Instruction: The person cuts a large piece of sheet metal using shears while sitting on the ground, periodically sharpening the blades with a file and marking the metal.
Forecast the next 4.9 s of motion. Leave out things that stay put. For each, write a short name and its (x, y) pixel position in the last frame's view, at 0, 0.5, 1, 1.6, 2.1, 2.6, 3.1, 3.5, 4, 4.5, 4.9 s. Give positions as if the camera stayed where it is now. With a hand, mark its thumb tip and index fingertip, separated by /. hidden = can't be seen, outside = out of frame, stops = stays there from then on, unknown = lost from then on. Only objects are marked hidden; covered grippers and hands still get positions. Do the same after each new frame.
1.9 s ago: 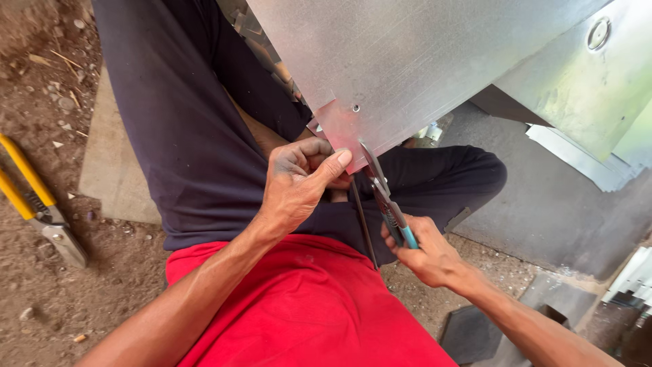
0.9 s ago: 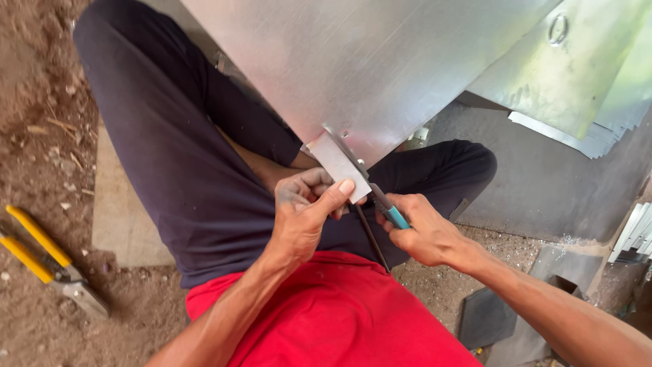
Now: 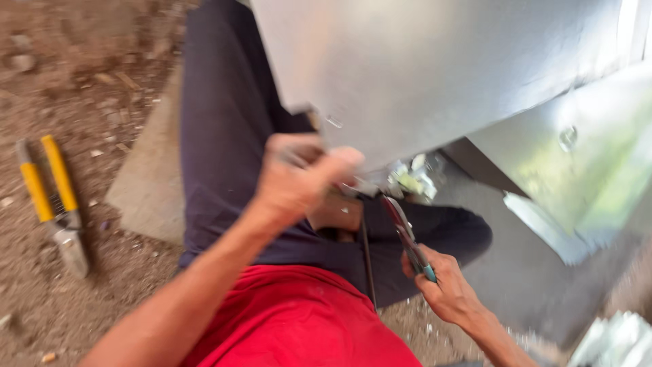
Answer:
large notched metal sheet: (428, 66) (375, 45) (362, 43) (449, 124) (473, 165) (469, 163) (444, 130) (370, 68) (358, 69) (339, 71) (336, 77)
teal-handled shears: (405, 234) (360, 174) (355, 152) (471, 277) (470, 281) (470, 278) (462, 276) (438, 230) (408, 177) (408, 160) (372, 183)
left hand: (354, 158)/(352, 168) (295, 141)/(304, 119) (258, 87)/(266, 97) (467, 222)/(460, 225) (486, 237)/(475, 240) (481, 238)/(475, 239) (432, 220)/(428, 218) (358, 169)/(355, 154) (344, 146)/(344, 137) (342, 132)/(346, 129) (355, 135)/(352, 129)
right hand: (422, 277)/(409, 263) (414, 225)/(387, 200) (405, 193)/(406, 187) (399, 317)/(390, 275) (409, 326)/(404, 276) (407, 303)/(404, 287) (412, 308)/(410, 304) (410, 273)/(404, 268) (434, 241)/(414, 217) (441, 210)/(439, 207) (357, 259)/(346, 231)

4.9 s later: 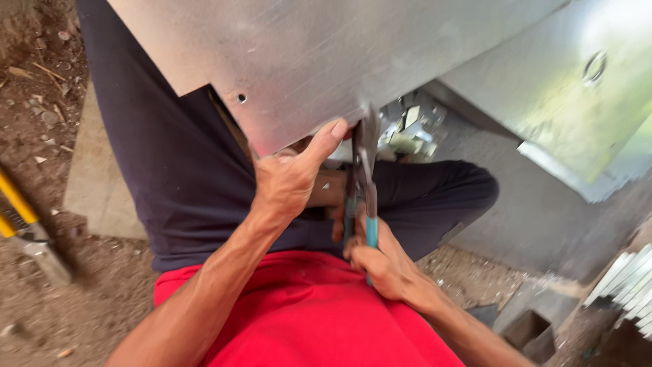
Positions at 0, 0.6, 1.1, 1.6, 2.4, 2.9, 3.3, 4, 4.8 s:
large notched metal sheet: (306, 56) (318, 54) (315, 57) (305, 55) (331, 58) (352, 40) (358, 19) outside outside
teal-handled shears: (365, 183) (388, 157) (381, 151) (348, 167) (327, 180) (374, 261) (418, 299) stops
left hand: (338, 125)/(333, 116) (316, 121)/(319, 116) (315, 122)/(316, 117) (319, 121)/(316, 120) (279, 130)/(279, 125) (363, 134)/(339, 127) (275, 169)/(278, 157) (588, 304)/(570, 287) outside
right hand: (357, 252)/(341, 220) (421, 211)/(401, 184) (413, 207)/(402, 194) (351, 226)/(344, 208) (345, 231)/(333, 217) (390, 313)/(386, 305) (396, 264)/(393, 247) (314, 195)/(307, 172) (386, 145)/(376, 154)

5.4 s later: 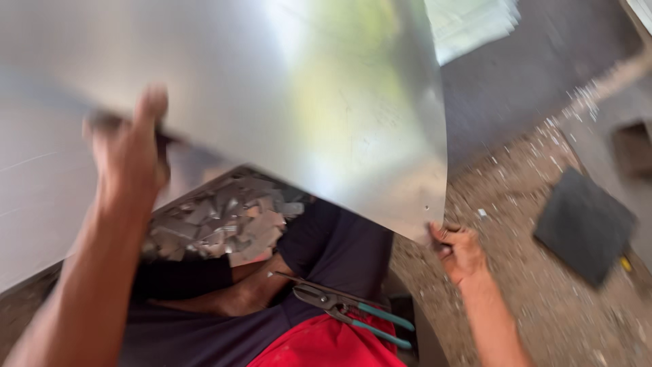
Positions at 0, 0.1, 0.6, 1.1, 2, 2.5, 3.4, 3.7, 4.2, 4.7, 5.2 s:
large notched metal sheet: (275, 87) (257, 121) (199, 174) (231, 206) (239, 203) (178, 173) (218, 178) (221, 181) (212, 186) (221, 191) (196, 210)
small dark metal marking gauge: hidden hidden hidden (383, 224) (384, 207) (366, 208) (399, 218) (397, 222) (420, 213) (336, 248) (367, 235)
left hand: (155, 96)/(144, 112) (183, 181)/(180, 180) (71, 343)/(82, 329) (291, 320)/(272, 287) (287, 295)/(279, 229) (248, 250)/(285, 189) (271, 245)/(301, 196) (269, 244)/(312, 190) (281, 260)/(310, 193) (282, 256)/(319, 192) (318, 226)/(322, 226)
right hand: (433, 227)/(431, 226) (449, 232)/(447, 229) (403, 206)/(402, 202) (371, 234)/(383, 224) (378, 213)/(379, 199) (374, 201)/(356, 203) (399, 233)/(401, 219) (385, 223)/(391, 218) (427, 216)/(413, 200) (355, 241)/(358, 236) (405, 313)/(397, 292)

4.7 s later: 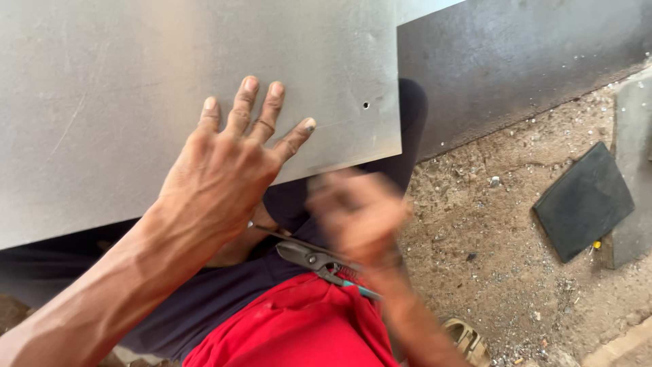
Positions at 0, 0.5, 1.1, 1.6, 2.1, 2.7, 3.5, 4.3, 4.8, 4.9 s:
large notched metal sheet: (194, 97) (162, 115) (87, 181) (80, 202) (78, 207) (103, 147) (190, 132) (156, 104) (133, 81) (124, 80)
teal-handled shears: (326, 265) (326, 265) (348, 271) (134, 311) (121, 296) (249, 226) (300, 186) (287, 153) (333, 146) (345, 170)
small dark metal marking gauge: (321, 186) (306, 174) stops
thin dark metal file: (301, 244) (301, 244) (301, 244) (301, 244) (252, 201) (318, 40) stops
left hand: (260, 185)/(309, 118) (303, 156)/(308, 158) (78, 266)/(82, 252) (164, 276)/(167, 268) (146, 277)/(138, 272) (233, 191)/(241, 187) (278, 166)/(278, 159) (279, 180)/(280, 177) (283, 191)/(279, 182) (297, 166)/(284, 151)
right hand: (342, 180)/(347, 175) (382, 265)/(377, 244) (422, 257)/(415, 241) (314, 258)/(288, 229) (313, 242)/(302, 228) (334, 276)/(311, 242) (314, 274)/(300, 252) (304, 241)/(297, 232) (374, 212)/(377, 205) (382, 229)/(383, 225)

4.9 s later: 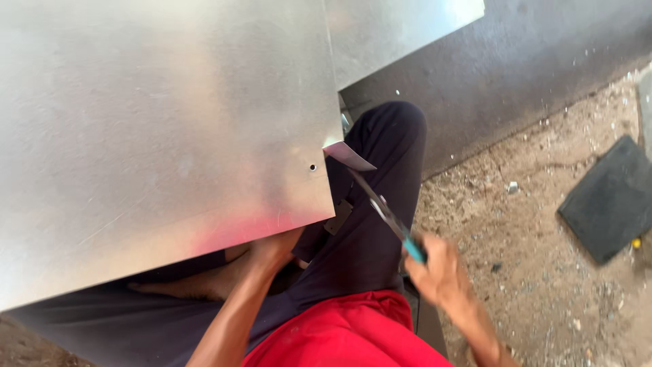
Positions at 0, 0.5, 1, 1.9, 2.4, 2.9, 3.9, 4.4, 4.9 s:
large notched metal sheet: (168, 133) (163, 116) (136, 130) (210, 89) (201, 111) (130, 182) (123, 197) (120, 184) (108, 176)
teal-handled shears: (387, 216) (396, 225) (391, 224) (346, 186) (358, 225) (326, 241) (272, 254) (335, 234) (392, 238)
left hand: (330, 202)/(315, 186) (332, 178)/(316, 164) (300, 184)/(300, 175) (339, 139)/(341, 142) (335, 159)/(333, 159) (203, 278)/(181, 246) (201, 294)/(182, 247) (187, 287)/(179, 278) (214, 267)/(208, 228)
right hand: (414, 257)/(413, 253) (395, 272)/(393, 270) (394, 274)/(392, 271) (326, 251)/(313, 237) (359, 276)/(356, 273) (367, 284)/(347, 247) (314, 282)/(307, 273) (367, 273)/(366, 271) (396, 287)/(389, 289)

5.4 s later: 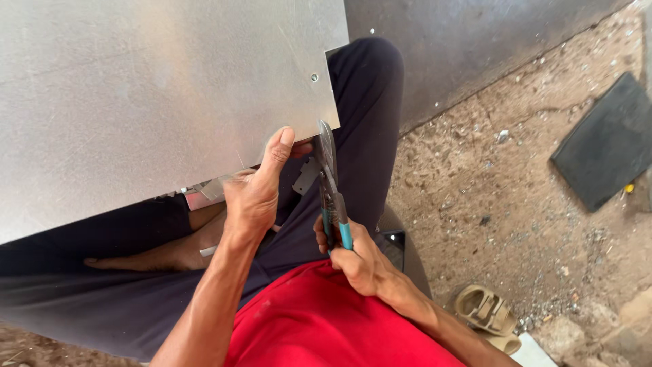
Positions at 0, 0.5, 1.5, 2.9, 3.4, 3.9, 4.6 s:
large notched metal sheet: (168, 97) (184, 89) (161, 95) (147, 100) (131, 71) (139, 67) (137, 51)
teal-handled shears: (331, 192) (352, 186) (319, 182) (297, 187) (363, 213) (358, 214) (366, 211)
left hand: (289, 135)/(292, 130) (282, 141)/(287, 133) (294, 129)/(296, 121) (281, 142)/(278, 132) (315, 123)/(312, 125) (310, 135)/(304, 131) (347, 123)/(331, 107)
right hand: (339, 255)/(320, 234) (351, 251)/(341, 236) (303, 259)/(289, 226) (275, 263)/(270, 245) (378, 259)/(375, 250) (372, 262)/(372, 258) (379, 257)/(377, 254)

